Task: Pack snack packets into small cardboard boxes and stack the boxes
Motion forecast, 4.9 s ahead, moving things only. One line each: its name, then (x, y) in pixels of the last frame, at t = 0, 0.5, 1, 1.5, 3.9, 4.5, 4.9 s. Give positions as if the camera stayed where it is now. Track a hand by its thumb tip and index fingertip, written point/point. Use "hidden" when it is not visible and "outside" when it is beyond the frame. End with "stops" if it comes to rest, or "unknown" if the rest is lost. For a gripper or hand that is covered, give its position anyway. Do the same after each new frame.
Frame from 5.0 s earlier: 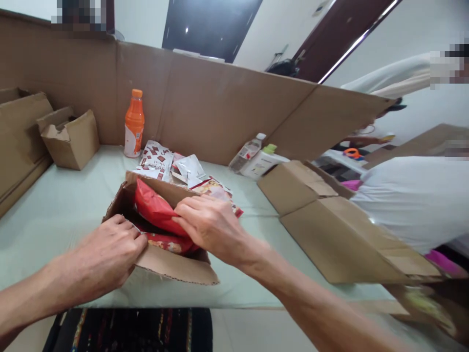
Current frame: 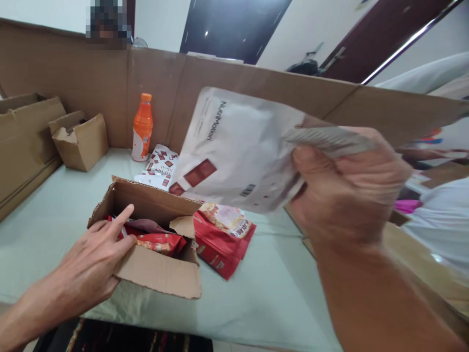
small cardboard box: (150, 235) (151, 236) (150, 228) (145, 235) outside (360, 338) (303, 244)
white NutriMotion sachet: (242, 152) (141, 219) (143, 219) (143, 217) hidden hidden hidden
left hand: (104, 263)/(131, 247) (111, 262)/(129, 255) (105, 262)/(129, 252) (108, 231)/(105, 197) (226, 333)/(292, 348) (272, 294)/(320, 284) (223, 300)/(244, 297)
right hand: (290, 147)/(290, 137) (167, 224)/(160, 225) (171, 221)/(158, 218) (186, 217)/(178, 208) outside outside (349, 274)/(348, 246)

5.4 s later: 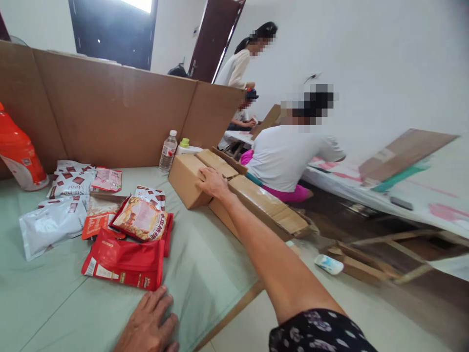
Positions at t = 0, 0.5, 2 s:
plain red pouch: (125, 262) (125, 262) (88, 291)
left hand: (172, 341)/(175, 322) outside/(176, 332) outside
right hand: (197, 182)/(197, 173) (182, 211)/(181, 202) (121, 265)/(129, 259)

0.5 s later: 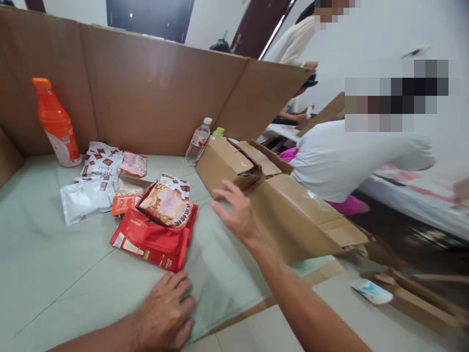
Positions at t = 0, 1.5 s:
plain red pouch: (150, 241) (116, 256)
left hand: (192, 324)/(192, 307) (17, 295)/(32, 282)
right hand: (210, 199)/(209, 191) (144, 240)/(150, 237)

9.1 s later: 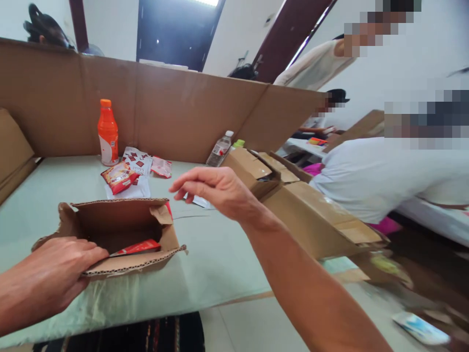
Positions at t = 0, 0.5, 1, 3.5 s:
small cardboard box: (113, 241) (115, 238) (125, 240) (125, 234)
plain red pouch: (169, 208) (157, 206) (237, 159) (125, 229)
right hand: (175, 184)/(163, 188) (163, 216)/(165, 210) (238, 186)/(239, 182) (179, 218)/(171, 217)

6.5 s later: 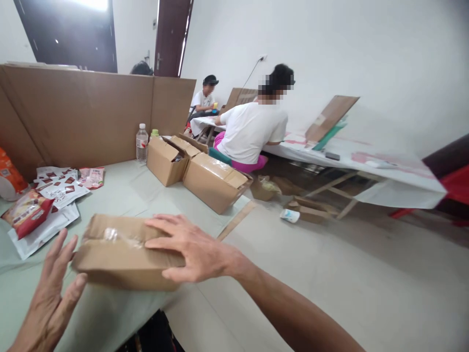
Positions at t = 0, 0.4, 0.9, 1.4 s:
small cardboard box: (130, 251) (195, 195) (187, 194) (187, 194)
right hand: (166, 274)/(146, 248) (209, 204)/(206, 191) (187, 202)/(187, 191) (105, 246)/(103, 233)

